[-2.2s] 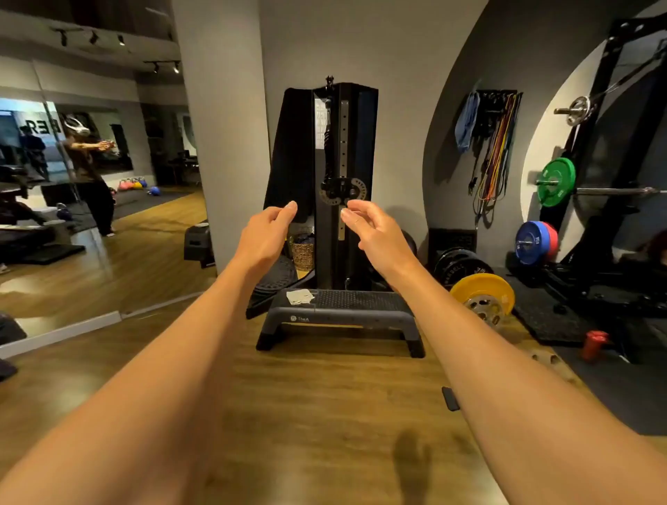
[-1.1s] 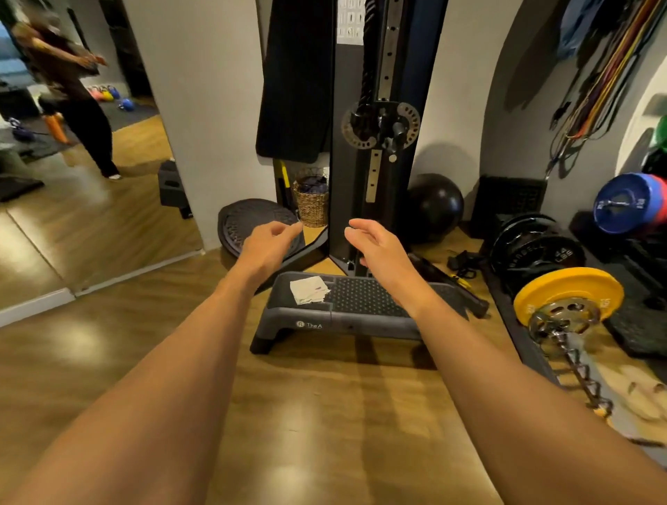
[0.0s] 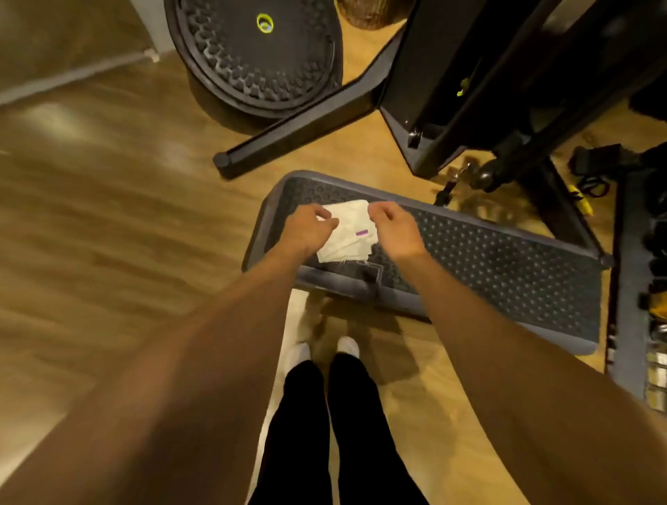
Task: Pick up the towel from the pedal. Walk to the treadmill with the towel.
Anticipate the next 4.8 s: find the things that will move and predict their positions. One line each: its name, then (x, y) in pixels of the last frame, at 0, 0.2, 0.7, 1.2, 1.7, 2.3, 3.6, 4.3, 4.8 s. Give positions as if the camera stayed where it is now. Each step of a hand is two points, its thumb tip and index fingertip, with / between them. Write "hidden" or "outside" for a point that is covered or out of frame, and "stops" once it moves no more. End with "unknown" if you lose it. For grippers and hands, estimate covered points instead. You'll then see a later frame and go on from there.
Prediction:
white towel with purple tag: (348, 231) (348, 231) (342, 232) (300, 190) hidden hidden hidden hidden hidden
left hand: (337, 217)/(333, 218) (326, 222)/(320, 221) (334, 217)/(321, 223) (303, 172)/(301, 166) unknown
right hand: (371, 205)/(367, 206) (352, 212)/(357, 210) (351, 226)/(364, 221) (323, 191)/(346, 164) unknown

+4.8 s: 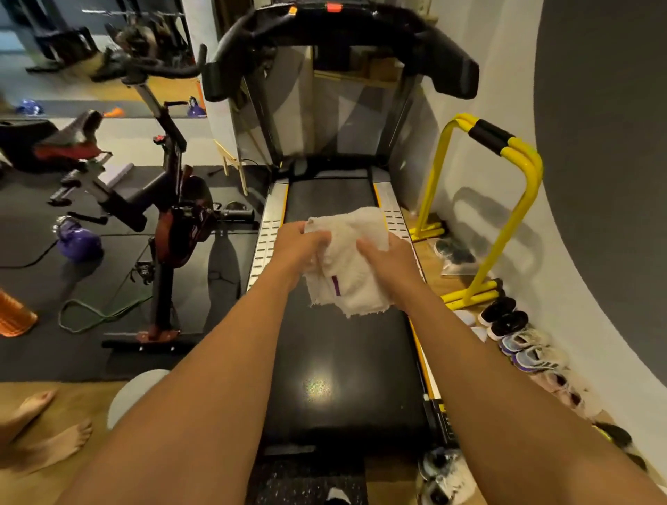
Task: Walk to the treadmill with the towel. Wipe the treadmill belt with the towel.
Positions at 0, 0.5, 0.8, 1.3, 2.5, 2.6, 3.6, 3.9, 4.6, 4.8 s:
white towel with purple tag: (348, 260) (328, 157) (324, 129) (332, 78) (317, 174) (317, 181) (307, 179) (303, 187) (309, 184) (316, 180)
left hand: (330, 238)/(329, 236) (315, 137)/(311, 144) (311, 117)/(308, 119) (320, 67)/(319, 70) (310, 170)/(308, 174) (310, 175)/(307, 178) (301, 195)/(298, 195) stops
right hand: (359, 238)/(363, 234) (337, 139)/(340, 139) (329, 118)/(331, 121) (328, 78)/(329, 74) (317, 171)/(315, 171) (314, 178)/(314, 176) (308, 178)/(307, 176) (303, 185)/(301, 184) (309, 183)/(310, 186) (316, 182)/(316, 181)

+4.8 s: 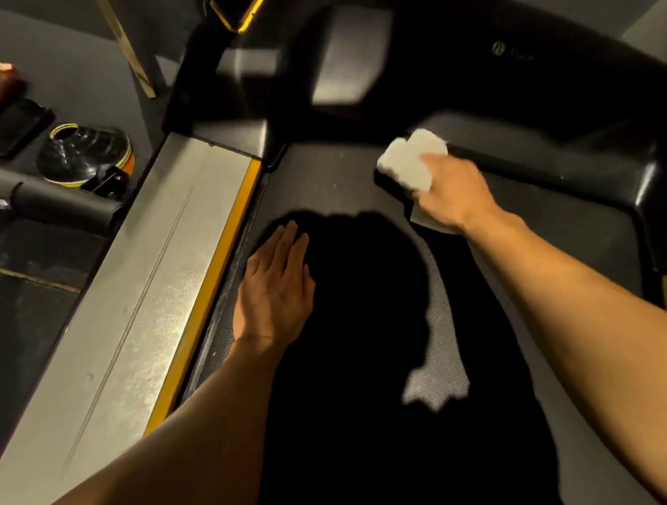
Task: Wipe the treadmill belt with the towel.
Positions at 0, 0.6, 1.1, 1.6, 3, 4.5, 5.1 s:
white towel with purple tag: (414, 170) (379, 186) (343, 228) (424, 212) (569, 248) (418, 204) (308, 228)
left hand: (305, 261)/(298, 233) (303, 265)/(300, 245) (311, 267)/(299, 226) (307, 264)/(303, 233) (424, 311)/(381, 227) (311, 311)/(251, 231) (287, 304)/(242, 208)
right hand: (413, 188)/(413, 166) (402, 208)/(391, 174) (348, 245)/(341, 236) (431, 223)/(427, 227) (580, 279)/(576, 260) (409, 220)/(418, 218) (330, 248)/(320, 220)

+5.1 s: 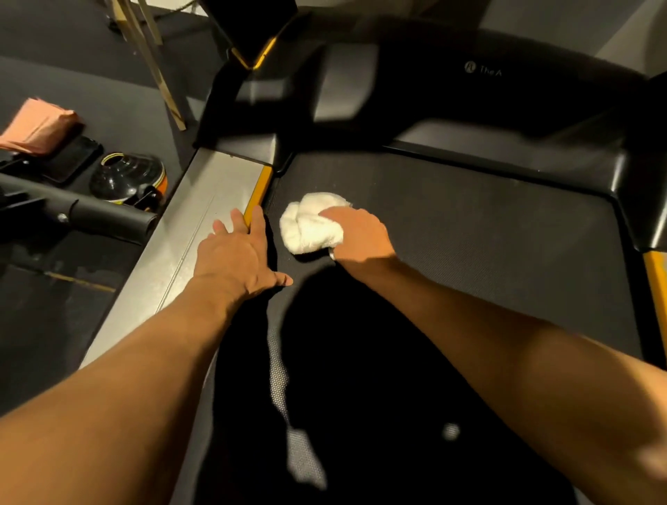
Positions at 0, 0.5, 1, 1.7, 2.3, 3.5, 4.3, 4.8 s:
white towel with purple tag: (312, 223) (316, 217) (313, 218) (288, 318) (359, 243) (458, 277) (497, 289) (494, 346)
left hand: (293, 282)/(256, 204) (268, 268)/(245, 209) (226, 254)/(245, 206) (222, 257)/(246, 204) (243, 271)/(247, 214) (354, 304)/(355, 259) (378, 332)/(378, 255) (400, 342)/(399, 265)
right hand: (331, 239)/(323, 217) (335, 221)/(316, 210) (318, 239)/(319, 238) (311, 313)/(284, 313) (371, 258)/(350, 252) (469, 302)/(469, 301) (512, 328)/(501, 303) (525, 370)/(502, 353)

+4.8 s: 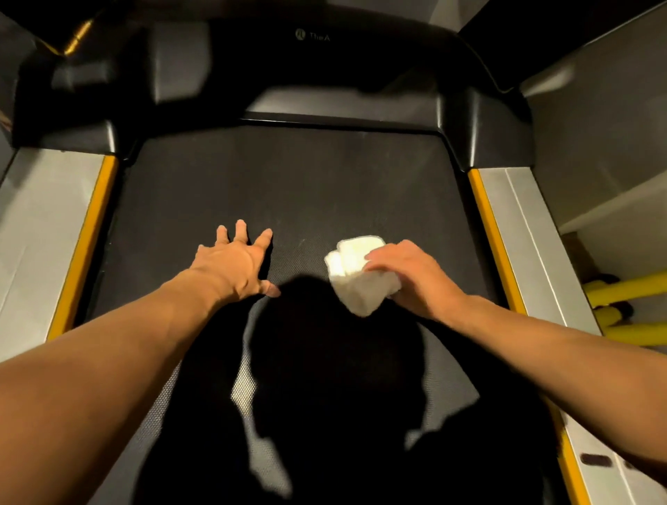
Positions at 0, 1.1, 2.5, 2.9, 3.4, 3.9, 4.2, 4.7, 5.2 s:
white towel with purple tag: (360, 274) (395, 250) (322, 266) (275, 269) (228, 272) (211, 233) (142, 315) (111, 353) (120, 382)
left hand: (279, 293)/(267, 225) (278, 292)/(274, 226) (236, 325)/(226, 259) (190, 354)/(160, 288) (149, 388)/(125, 322) (110, 370)/(72, 315) (52, 371)/(48, 328) (34, 359)/(36, 325) (33, 362)/(36, 327)
right hand: (386, 285)/(367, 278) (412, 277)/(403, 253) (329, 281)/(320, 286) (296, 288)/(281, 278) (251, 299)/(235, 296) (230, 241)/(223, 233) (175, 328)/(168, 317) (134, 342)/(129, 344) (136, 409)/(142, 387)

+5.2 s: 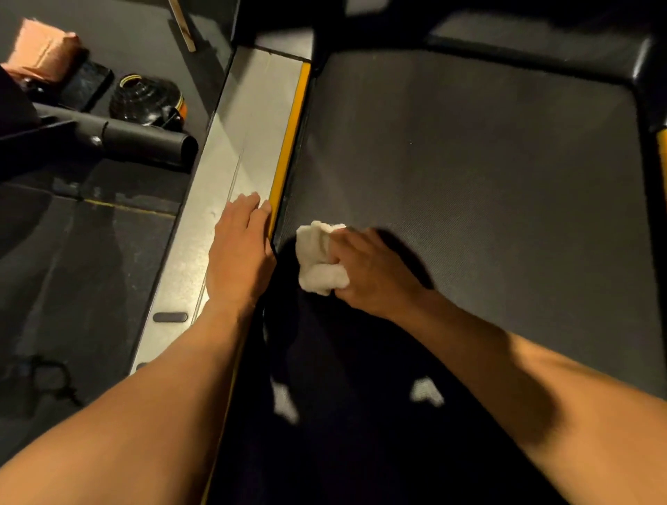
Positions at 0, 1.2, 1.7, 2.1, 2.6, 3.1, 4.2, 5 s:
white towel with purple tag: (321, 257) (341, 301) (405, 278) (438, 292) (495, 282) (498, 333) (608, 323) (577, 310)
left hand: (262, 226)/(262, 199) (272, 226)/(264, 204) (344, 296)/(340, 261) (376, 341)/(347, 261) (378, 347)/(371, 266) (391, 372)/(385, 265) (416, 384)/(419, 272) (406, 380)/(398, 287)
right hand: (332, 281)/(337, 265) (369, 321)/(340, 301) (428, 298)/(413, 310) (460, 312)/(443, 318) (501, 306)/(484, 298) (504, 357)/(494, 358) (621, 353)/(607, 333) (578, 330)/(568, 332)

